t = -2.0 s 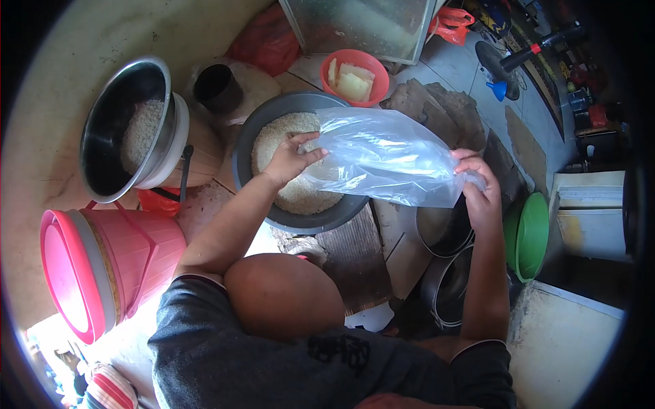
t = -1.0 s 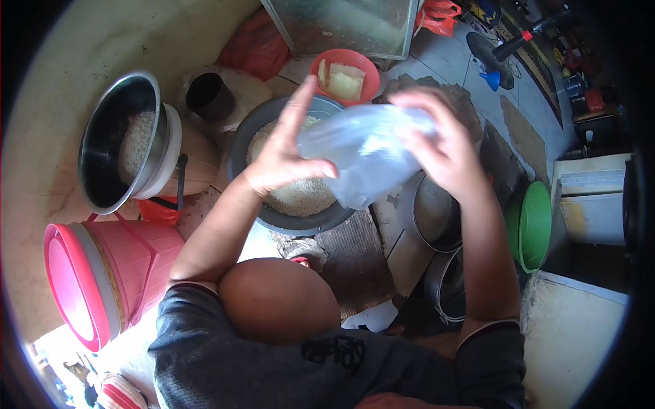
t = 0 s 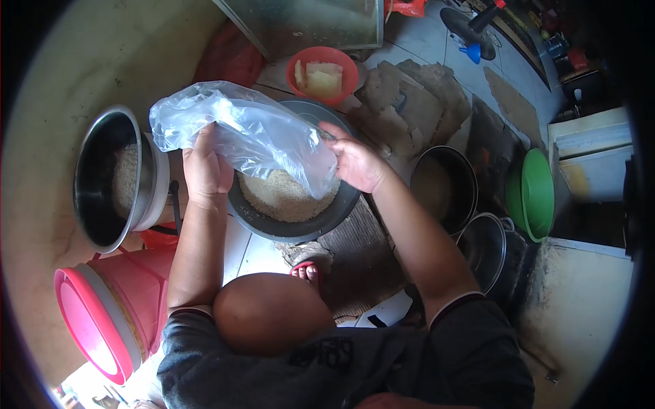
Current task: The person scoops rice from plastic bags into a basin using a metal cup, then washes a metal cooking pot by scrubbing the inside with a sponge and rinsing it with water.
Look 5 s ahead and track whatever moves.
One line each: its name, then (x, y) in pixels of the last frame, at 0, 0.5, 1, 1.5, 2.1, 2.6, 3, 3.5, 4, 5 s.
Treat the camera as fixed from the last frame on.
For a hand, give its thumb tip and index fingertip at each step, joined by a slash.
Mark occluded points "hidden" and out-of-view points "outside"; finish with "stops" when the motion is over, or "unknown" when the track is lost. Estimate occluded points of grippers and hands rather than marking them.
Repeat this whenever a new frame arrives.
clear plastic bag: (246, 133) (220, 129) (303, 184) (178, 256) hidden hidden hidden hidden hidden hidden
aluminium pot with burnt bottom: (485, 256) (485, 256) (485, 256) (485, 256) (485, 256) (485, 256) (485, 256) (485, 256) (489, 267) (499, 272)
small white bowl: hidden hidden hidden hidden hidden (501, 363) (494, 366) (476, 364) (482, 348) (556, 292)
left hand: (207, 123)/(204, 109) (205, 125)/(205, 112) (295, 202)/(287, 143) (192, 260)/(188, 255) (182, 227)/(177, 226) (207, 202)/(203, 203) (476, 228)/(463, 209) (460, 262)/(449, 247) (491, 261)/(488, 257) (510, 255)/(517, 238)
right hand: (331, 141)/(321, 127) (312, 159)/(315, 143) (304, 171)/(299, 144) (359, 248)/(349, 234) (461, 281)/(462, 279) (490, 306)/(493, 304) (489, 358)/(492, 366) (471, 369)/(465, 372) (474, 354)/(473, 356) (535, 272)/(537, 268)

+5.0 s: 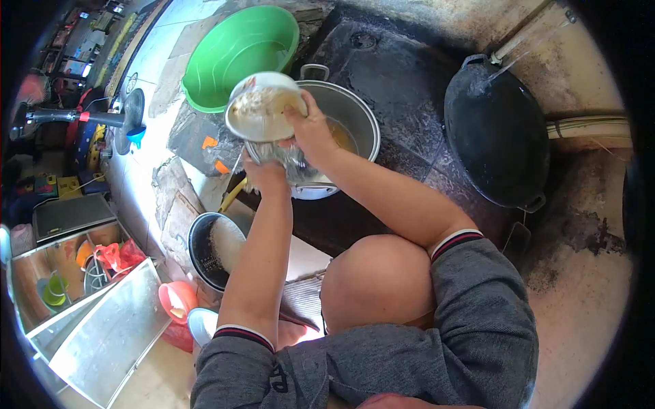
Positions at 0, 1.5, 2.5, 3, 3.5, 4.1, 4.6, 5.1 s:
aluminium pot with burnt bottom: (330, 135) (337, 124) (364, 120) (353, 139) (346, 148) (354, 149) (346, 140) (344, 142)
small white bowl: (266, 106) (529, 130) stops
pink scrubbing sponge: (455, 288) (455, 288) (455, 288) (455, 288) (458, 287) (436, 234) (348, 176) (321, 179)
left hand: (274, 157)/(254, 140) (298, 95)/(278, 78) (339, 142)/(313, 112) (318, 159)/(300, 129) (314, 164)/(295, 141) (326, 155)/(324, 116) (311, 149)/(313, 114) (307, 153)/(311, 120)
right hand: (286, 109)/(289, 93) (371, 96)/(356, 105) (358, 122)/(347, 106) (471, 287)/(472, 289) (446, 288)/(459, 278) (436, 232)/(433, 229) (346, 182)/(345, 172) (328, 176)/(323, 162)

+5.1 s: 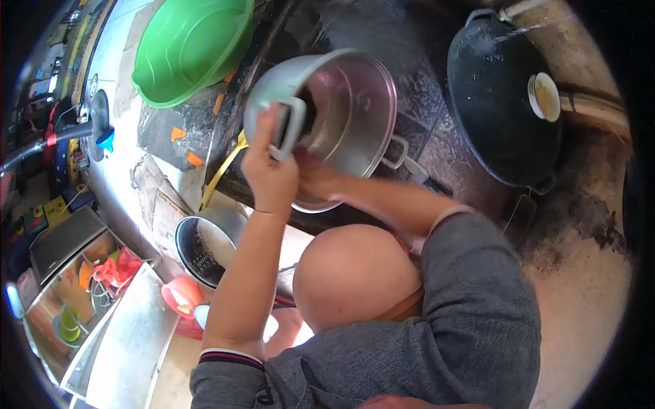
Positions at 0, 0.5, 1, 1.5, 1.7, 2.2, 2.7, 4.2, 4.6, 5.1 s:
aluminium pot with burnt bottom: (324, 125) (328, 130) (339, 128) (329, 131) (331, 128) (304, 139) (293, 149) (306, 171) (301, 160) (295, 145)
pink scrubbing sponge: (304, 161) (329, 127) (316, 147) (311, 175) (295, 173) (297, 207) hidden hidden (313, 155) (268, 184)
left hand: (276, 152)/(275, 109) (276, 145)/(274, 104) (282, 156)/(276, 114) (270, 159)/(255, 129) (271, 159)/(252, 132) (266, 163)/(243, 136) (256, 171)/(253, 131) (265, 169)/(268, 127) (248, 172)/(243, 139) (236, 157)/(222, 130)
right hand: (312, 156)/(304, 140) (329, 154)/(323, 137) (321, 158)/(322, 145) (320, 186)/(306, 168) (306, 182)/(301, 167) (296, 213)/(292, 199) (297, 187)/(293, 157) (327, 167)/(313, 148) (319, 193)/(313, 175) (273, 200)/(273, 197)

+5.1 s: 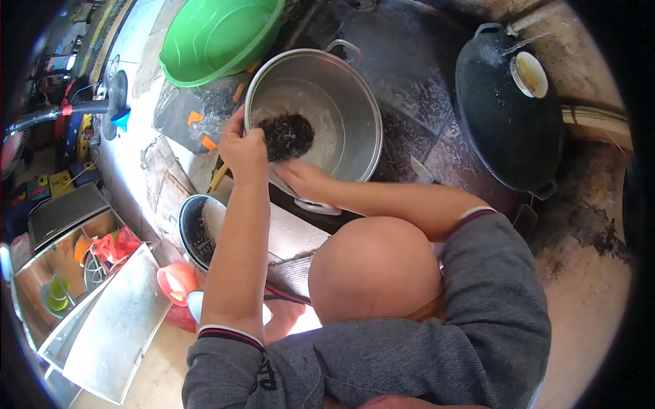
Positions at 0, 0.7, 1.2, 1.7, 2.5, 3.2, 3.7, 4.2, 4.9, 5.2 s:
aluminium pot with burnt bottom: (312, 128) (310, 123) (314, 133) (310, 136) (299, 124) (307, 137) (320, 137) stops
pink scrubbing sponge: (281, 166) (339, 168) (326, 157) (315, 147) (314, 157) (312, 165) (314, 133) (299, 153) (277, 187) (280, 168)
left hand: (256, 133)/(246, 107) (243, 104)/(238, 88) (279, 136)/(273, 96) (274, 141)/(272, 106) (257, 134)/(242, 109) (251, 135)/(252, 105) (268, 136)/(264, 103) (268, 138)/(270, 105) (266, 138)/(264, 109) (267, 139)/(263, 106)
right hand: (286, 178)/(285, 178) (348, 184)/(336, 174) (308, 199)/(295, 183) (324, 169)/(310, 155) (274, 182)/(269, 165) (327, 179)/(312, 165) (322, 141)/(317, 129) (274, 134)/(264, 124) (285, 187)/(280, 179) (263, 153)/(252, 145)

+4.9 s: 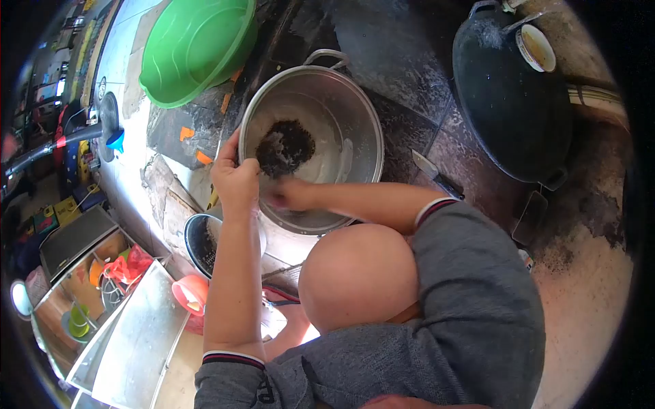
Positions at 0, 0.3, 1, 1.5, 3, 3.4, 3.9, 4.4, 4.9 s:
aluminium pot with burnt bottom: (311, 149) (312, 148) (317, 146) (316, 146) (319, 139) (312, 141) (308, 145) (293, 132) (325, 121)
pink scrubbing sponge: (275, 198) (275, 181) (275, 137) (277, 96) (259, 93) (283, 208) (366, 145) (439, 184) (439, 177)
left hand: (251, 161)/(245, 128) (253, 161)/(244, 125) (261, 154)/(253, 119) (257, 156)/(250, 121) (263, 125)/(261, 100) (247, 132)/(241, 115) (245, 151)/(236, 126) (252, 179)/(233, 169) (286, 175)/(267, 166)
right hand: (283, 198)/(278, 189) (254, 169)/(243, 162) (272, 144)/(260, 135) (255, 126)/(250, 113) (273, 96)/(264, 84) (293, 209)/(287, 198) (370, 144)/(369, 132) (444, 196)/(445, 181) (441, 192)/(447, 174)

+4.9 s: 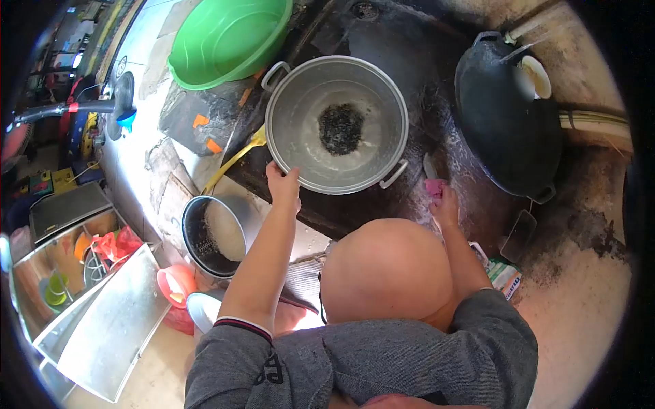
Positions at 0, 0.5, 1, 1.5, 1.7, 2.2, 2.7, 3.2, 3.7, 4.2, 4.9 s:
pink scrubbing sponge: (435, 188) (354, 115) (334, 72) (332, 90) (365, 61) (322, 121) (309, 123) (443, 185) (482, 266) hidden hidden
black-handled knife: (432, 174) (332, 95) (332, 131) (330, 154) (322, 142) (337, 154) (298, 127) (316, 131) (339, 145) (361, 140) (359, 110)
left hand: (295, 168)/(278, 158) (339, 128)/(369, 119) (333, 144)/(338, 148) (324, 165)/(333, 169) (313, 159)/(315, 160) (344, 174)/(335, 167) (302, 126)/(323, 126) (326, 133)/(330, 136) (343, 145)/(351, 151) (371, 125)/(377, 128) (377, 119)/(385, 122)
right hand: (435, 203)/(442, 186) (363, 142)/(366, 122) (349, 112)/(347, 96) (341, 103)/(339, 93) (357, 75)/(353, 71) (332, 120)/(329, 113) (322, 139)/(321, 124) (446, 201)/(439, 190) (506, 189)/(509, 178) (431, 117)/(418, 108) (385, 142)/(380, 116)

